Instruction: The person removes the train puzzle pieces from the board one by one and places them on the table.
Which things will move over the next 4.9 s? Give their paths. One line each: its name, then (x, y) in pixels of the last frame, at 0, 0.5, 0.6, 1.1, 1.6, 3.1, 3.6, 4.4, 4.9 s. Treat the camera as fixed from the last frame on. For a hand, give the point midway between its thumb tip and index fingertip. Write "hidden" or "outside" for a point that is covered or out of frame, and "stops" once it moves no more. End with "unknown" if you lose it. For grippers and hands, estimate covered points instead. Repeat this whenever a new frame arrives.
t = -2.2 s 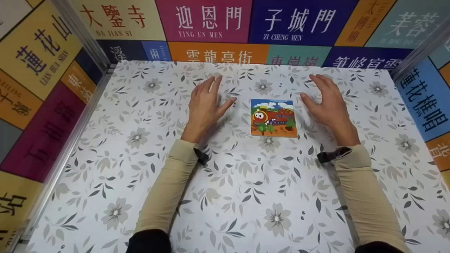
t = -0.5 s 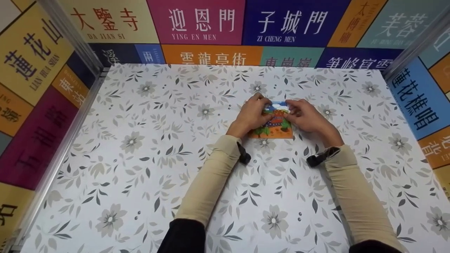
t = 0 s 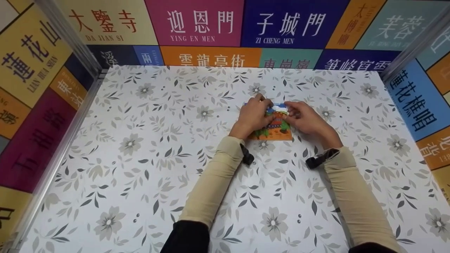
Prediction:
corner puzzle piece with cloud and red tab: (280, 108) (280, 109) (280, 109) (280, 109) (281, 109) (264, 106) (245, 106) (235, 109) (233, 108)
left hand: (278, 108) (279, 109) (279, 109) (281, 108) (284, 105) (266, 103) (247, 103) (237, 104) (236, 102)

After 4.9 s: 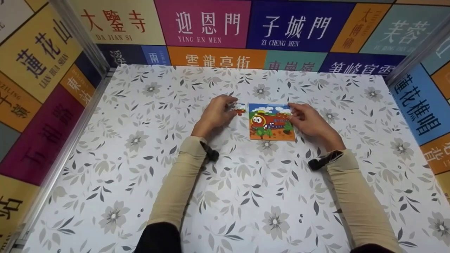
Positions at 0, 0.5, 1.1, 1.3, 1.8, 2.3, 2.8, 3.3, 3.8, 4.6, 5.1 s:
left hand: (241, 103) (256, 105) (273, 109) (273, 110) (275, 108) (275, 111) (276, 108) (275, 108) (275, 108) (274, 106) (270, 102)

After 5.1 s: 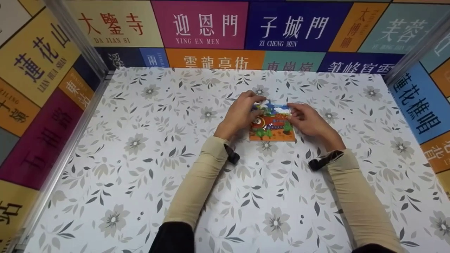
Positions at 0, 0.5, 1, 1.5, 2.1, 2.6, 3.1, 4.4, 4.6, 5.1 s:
edge puzzle piece with sky and clouds: (265, 107) (248, 103) (240, 103) (226, 105) (225, 109) stops
left hand: (269, 103) (256, 100) (245, 100) (229, 101) (225, 105) (228, 105) (227, 105) (232, 103) (242, 105) (258, 109)

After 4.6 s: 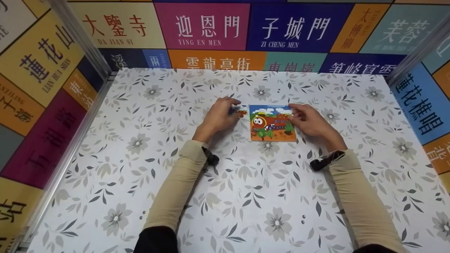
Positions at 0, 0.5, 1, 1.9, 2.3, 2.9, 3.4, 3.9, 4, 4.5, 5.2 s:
corner puzzle piece with cloud and train chimney: (257, 112) (257, 112) (257, 112) (259, 111) (259, 111) (258, 111) (257, 110) (239, 105) (236, 104) (215, 106) (214, 111)
left hand: (244, 106) (260, 110) (263, 112) (264, 110) (263, 108) (261, 108) (262, 106) (244, 101) (239, 101) (217, 102) (212, 107)

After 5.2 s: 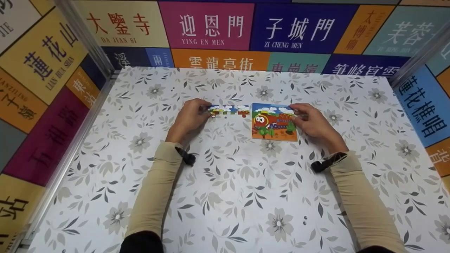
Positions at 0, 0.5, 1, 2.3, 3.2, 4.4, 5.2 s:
left hand: (215, 107) (217, 106) (217, 105) (276, 119) (288, 119) stops

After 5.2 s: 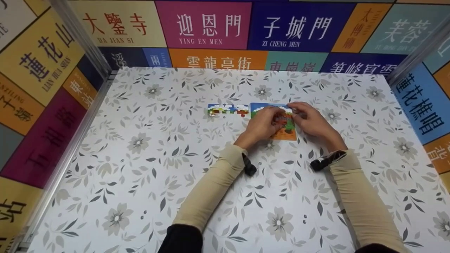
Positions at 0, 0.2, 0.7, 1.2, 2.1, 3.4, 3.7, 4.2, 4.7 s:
puzzle piece with red carriage and cactus: (286, 122) (286, 122) (286, 122) (285, 121) (269, 118) (243, 118) stops
left hand: (286, 115) (287, 116) (287, 116) (287, 115) (273, 112) (246, 116) stops

